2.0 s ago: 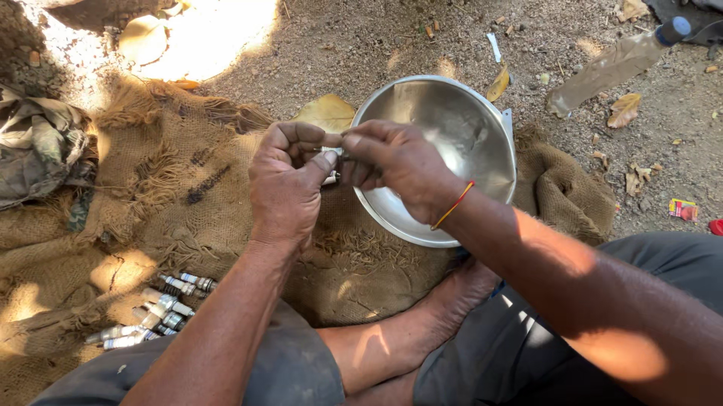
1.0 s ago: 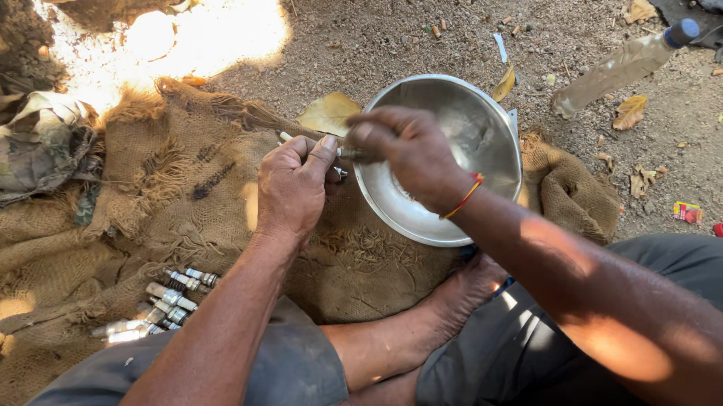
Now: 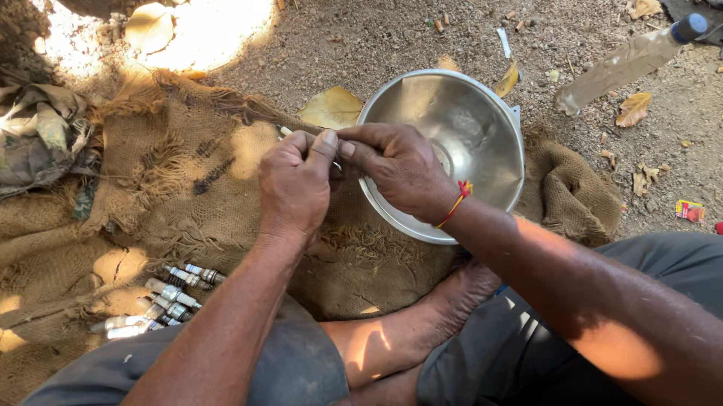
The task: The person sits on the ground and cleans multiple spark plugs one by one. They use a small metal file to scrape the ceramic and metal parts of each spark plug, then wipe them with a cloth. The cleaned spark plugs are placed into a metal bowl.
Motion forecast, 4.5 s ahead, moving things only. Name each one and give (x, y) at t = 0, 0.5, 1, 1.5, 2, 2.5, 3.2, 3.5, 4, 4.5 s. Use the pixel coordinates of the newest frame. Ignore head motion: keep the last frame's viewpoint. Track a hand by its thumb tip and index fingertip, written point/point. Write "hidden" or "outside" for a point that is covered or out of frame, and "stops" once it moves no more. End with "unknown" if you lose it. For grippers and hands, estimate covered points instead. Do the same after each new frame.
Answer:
white ceramic spark plug: (338, 147) (344, 149) (357, 149) (339, 146) (367, 151) (342, 147) (359, 154) (346, 149) (338, 145) (340, 149)
small brown sandpaper piece: (349, 165) (356, 167) (374, 130) (354, 163) (379, 132) (355, 165) (368, 141) (359, 144) (350, 167) (358, 143)
left hand: (328, 136)/(330, 166) (340, 141)/(343, 167) (339, 142)/(342, 157) (335, 142)/(340, 155) (350, 146)/(352, 163) (334, 140)/(334, 153) (346, 146)/(350, 155) (331, 140)/(336, 153) (332, 139)/(337, 150) (325, 140)/(331, 155)
right hand: (349, 146)/(338, 138) (349, 137)/(342, 148) (371, 108)/(355, 114) (345, 144)/(335, 138) (374, 111)/(364, 115) (348, 144)/(335, 135) (366, 122)/(354, 118) (361, 126)/(348, 125) (348, 142)/(346, 149) (359, 126)/(347, 133)

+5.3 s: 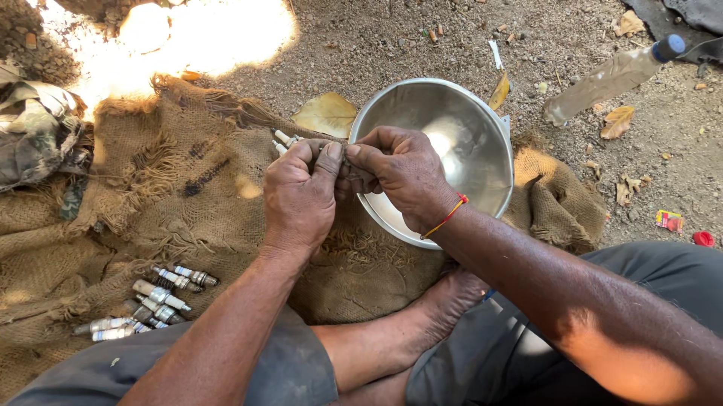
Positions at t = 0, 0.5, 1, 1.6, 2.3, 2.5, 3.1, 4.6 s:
small brown sandpaper piece: (355, 176) (350, 180) (347, 181) (351, 176) (346, 172) (346, 176) (376, 146) (359, 167)
left hand: (336, 145)/(342, 156) (327, 139)/(340, 158) (325, 139)/(337, 151) (330, 136)/(339, 154) (325, 134)/(339, 149) (323, 132)/(336, 149) (331, 135)/(344, 136) (336, 143)/(339, 144)
right hand: (350, 149)/(350, 157) (350, 153)/(350, 158) (344, 153)/(346, 160) (342, 148)/(346, 158) (345, 146)/(345, 155) (343, 150)/(343, 153) (372, 114)/(364, 130) (350, 141)/(347, 151)

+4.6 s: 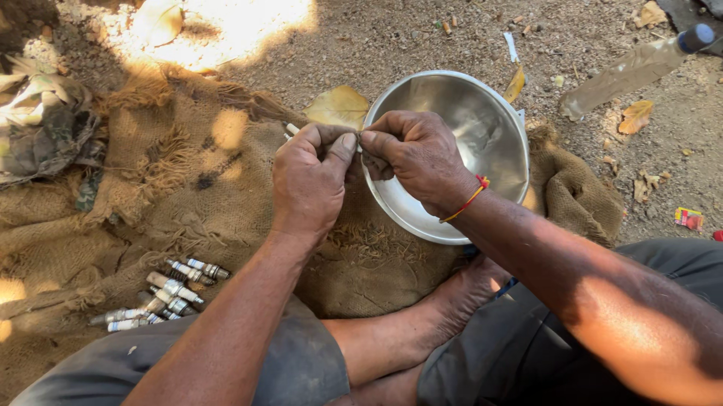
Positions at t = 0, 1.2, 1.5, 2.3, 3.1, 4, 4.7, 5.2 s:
white ceramic spark plug: (359, 147) (369, 148) (354, 104) (299, 110) (362, 121) (362, 123) (390, 117) hidden
small brown sandpaper piece: (373, 162) (382, 159) (406, 135) (310, 200) stops
blue and brown checked cloth: hidden hidden hidden hidden hidden hidden outside (421, 192)
left hand: (351, 138)/(354, 139) (368, 146)/(364, 141) (339, 107)/(335, 109) (268, 73)/(284, 100) (350, 108)/(353, 107) (347, 120)/(357, 122) (367, 103)/(374, 146) (404, 146)/(405, 169)
right hand: (365, 135)/(362, 146) (379, 124)/(369, 137) (395, 109)/(383, 120) (653, 134)/(641, 144) (512, 163)/(503, 156) (511, 198)/(507, 169) (485, 183)/(492, 139) (420, 195)/(433, 163)

